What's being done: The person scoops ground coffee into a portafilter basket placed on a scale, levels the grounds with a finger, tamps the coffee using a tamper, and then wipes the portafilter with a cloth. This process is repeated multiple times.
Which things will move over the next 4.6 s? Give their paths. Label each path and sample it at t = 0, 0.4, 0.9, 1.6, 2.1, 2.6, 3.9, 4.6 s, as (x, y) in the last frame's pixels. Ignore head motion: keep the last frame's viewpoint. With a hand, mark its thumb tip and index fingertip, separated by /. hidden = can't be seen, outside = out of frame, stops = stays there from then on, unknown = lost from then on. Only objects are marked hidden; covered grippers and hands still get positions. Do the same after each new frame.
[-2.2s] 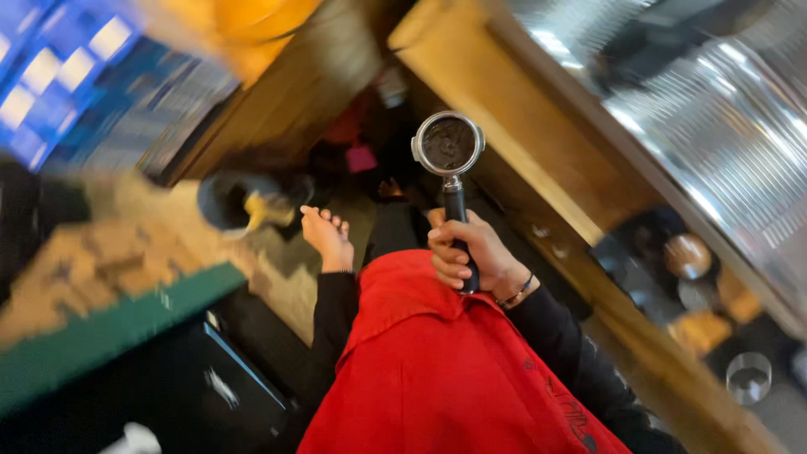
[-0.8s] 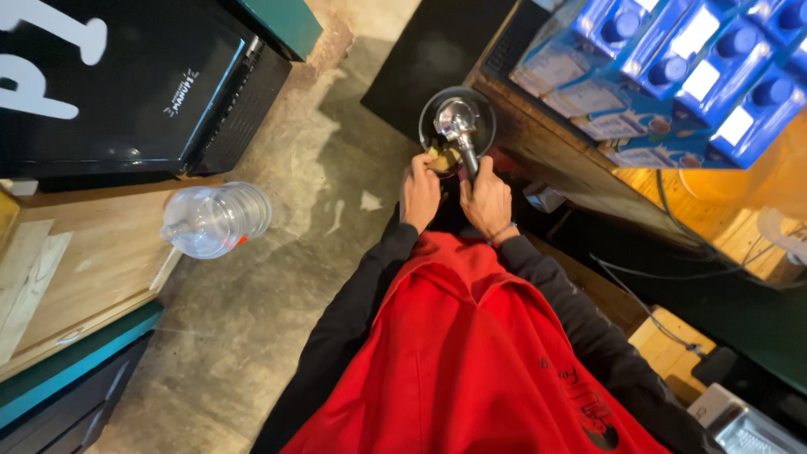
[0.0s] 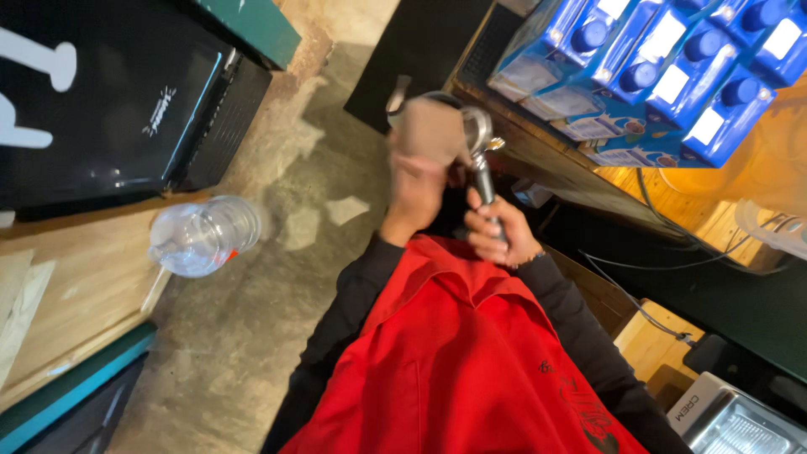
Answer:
portafilter with black handle: (480, 168) (479, 174) (486, 159) (497, 194) (527, 176) (589, 264) outside outside
brown cloth: (429, 132) (446, 143) (455, 131) (494, 150) (432, 189) hidden hidden hidden
left hand: (419, 134)/(378, 116) (419, 94)/(422, 79) (449, 97)/(437, 65) (474, 144)/(510, 135) (424, 165)/(426, 152) (500, 180)/(513, 160) outside outside
right hand: (482, 207)/(477, 205) (467, 201)/(466, 201) (468, 200)/(469, 195) (493, 235)/(485, 227) (516, 239)/(510, 223) (525, 312)/(533, 293) outside outside

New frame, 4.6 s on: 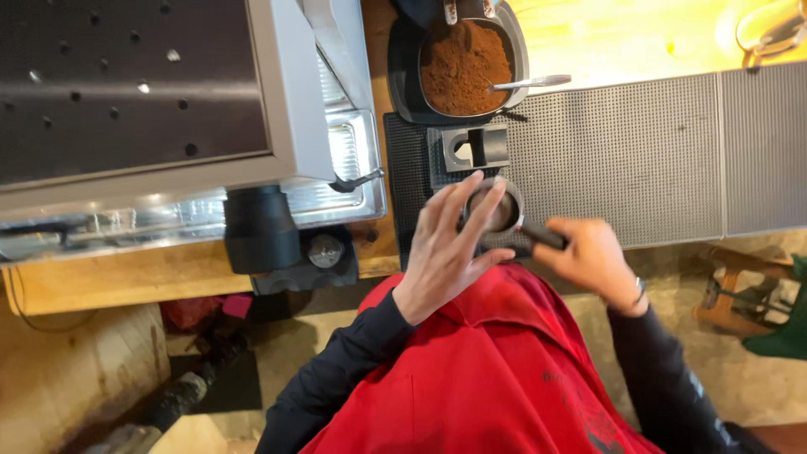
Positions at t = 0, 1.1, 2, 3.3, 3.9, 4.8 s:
portafilter with black handle: (525, 231) (510, 145) stops
metal dosing ring: (494, 207) (472, 142) stops
metal spoon: (527, 83) (529, 60) (496, 4) (533, 16) (527, 31) (511, 99)
left hand: (504, 250)/(499, 193) (507, 231)/(515, 197) (415, 90)/(416, 72) (424, 69)/(417, 61) (420, 89)/(411, 68) (409, 142)/(407, 111)
right hand: (531, 251)/(554, 245) (533, 81)/(527, 69) (521, 40)/(514, 33) (556, 35)/(550, 37) (552, 34)/(545, 40) (542, 94)/(537, 93)

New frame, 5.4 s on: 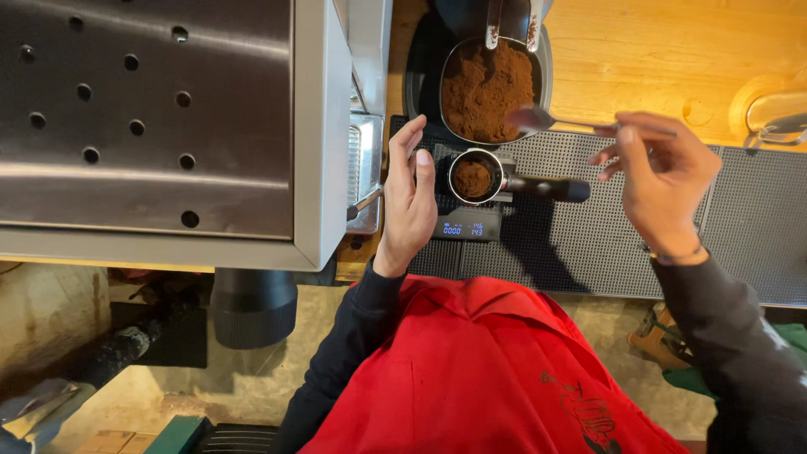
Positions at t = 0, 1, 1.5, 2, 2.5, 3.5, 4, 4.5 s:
metal spoon: (583, 125) (525, 175) (593, 114) (572, 114) (564, 137) (547, 160) (581, 110) (537, 110)
left hand: (421, 154)/(421, 121) (420, 160)/(423, 128) (421, 160)/(423, 128) (422, 161)/(422, 127) (421, 161)/(421, 129) (423, 163)/(423, 131) (423, 166)/(424, 134) (419, 192)/(418, 163)
right hand: (618, 129)/(612, 125) (571, 186)/(566, 177) (627, 110)/(624, 108) (604, 105)/(599, 103) (617, 141)/(609, 142) (594, 161)/(589, 154) (613, 105)/(611, 104) (545, 198)/(546, 184)

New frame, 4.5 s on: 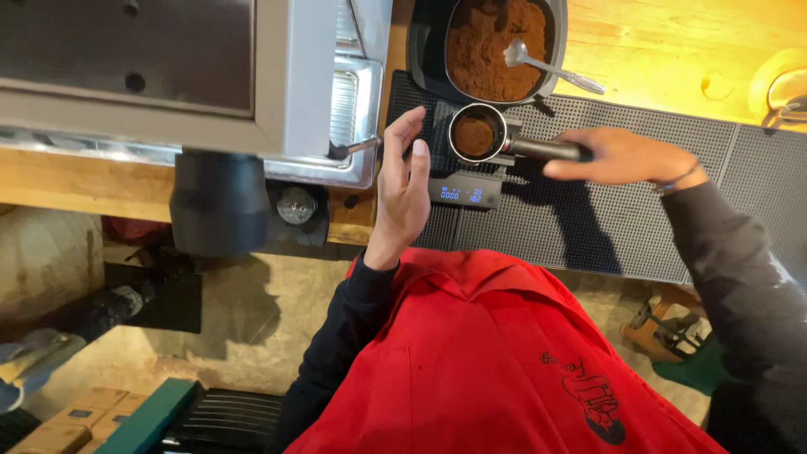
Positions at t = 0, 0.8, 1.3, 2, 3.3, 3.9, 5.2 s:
portafilter with black handle: (514, 145) (349, 278) (272, 279) (290, 275) (279, 273) (276, 277) (292, 266)
metal dosing ring: (478, 132) (361, 249) (295, 246) (270, 249) (381, 223) stops
round dark coffee leveler: (296, 206) (296, 206) (296, 206) (296, 206) (271, 250) (263, 254) hidden
left hand: (418, 143)/(419, 113) (308, 254)/(311, 288) (245, 278)/(245, 285) (339, 295)/(330, 304) (339, 294)/(327, 306) (336, 293)/(324, 306) (348, 287)/(345, 296)
right hand: (550, 163)/(552, 152) (390, 288)/(399, 280) (300, 276)/(310, 288) (275, 269)/(287, 225) (294, 266)/(253, 245) (284, 278)/(240, 257) (221, 214)/(234, 211)

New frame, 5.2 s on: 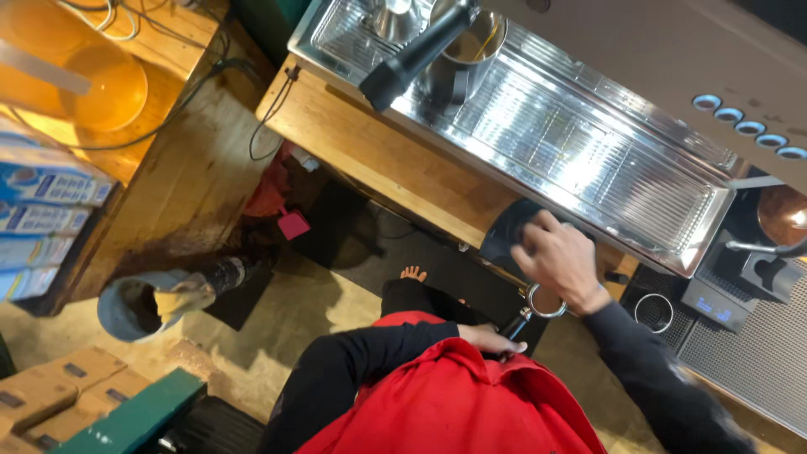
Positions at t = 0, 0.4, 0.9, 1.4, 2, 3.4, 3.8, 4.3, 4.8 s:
portafilter with black handle: (526, 317) (520, 331) (524, 328) (512, 326) (518, 306) (568, 115) (606, 128) (594, 139) (584, 148)
wooden-handled tamper: (535, 240) (539, 296) (544, 297) (552, 292) (541, 229) stops
steel pitcher with handle: (464, 48) (464, 48) (464, 48) (464, 48) (464, 48) (464, 48) (464, 48) (464, 48) (480, 70)
left hand: (527, 353)/(512, 360) (517, 357)/(505, 351) (520, 343)/(500, 357) (514, 352)/(497, 360) (521, 352)/(509, 349) (486, 282)/(472, 263) (643, 148)/(665, 88) (696, 114)/(731, 53) (582, 200)/(596, 143)
right hand: (514, 250)/(532, 253) (522, 330)/(543, 330) (528, 321)/(545, 318) (548, 299)/(561, 280) (560, 269)/(578, 251) (578, 79)/(587, 96) (581, 117)/(586, 137) (463, 132)/(487, 116) (502, 145)/(487, 145)

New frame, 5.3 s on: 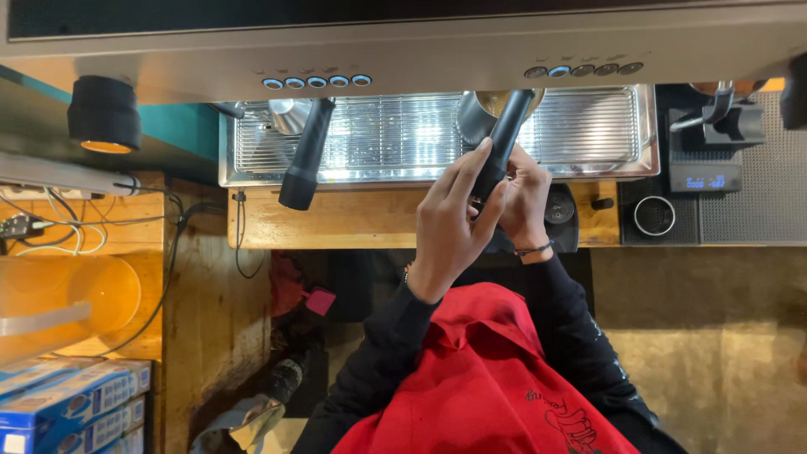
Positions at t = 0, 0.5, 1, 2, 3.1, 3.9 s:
portafilter with black handle: (310, 145) (310, 145) (295, 141) (235, 426) (198, 453) outside
brown cloth: (256, 422) (256, 422) (256, 422) outside outside outside
steel pitcher with handle: (492, 113) (471, 118) hidden hidden hidden hidden
left hand: (505, 184)/(492, 141) (395, 259)/(383, 236) (275, 358)/(277, 349) (274, 447)/(280, 450) outside outside
right hand: (488, 163)/(489, 173) (370, 201)/(356, 174) (256, 157)/(281, 170) (253, 412)/(243, 407) (213, 451)/(220, 452) outside

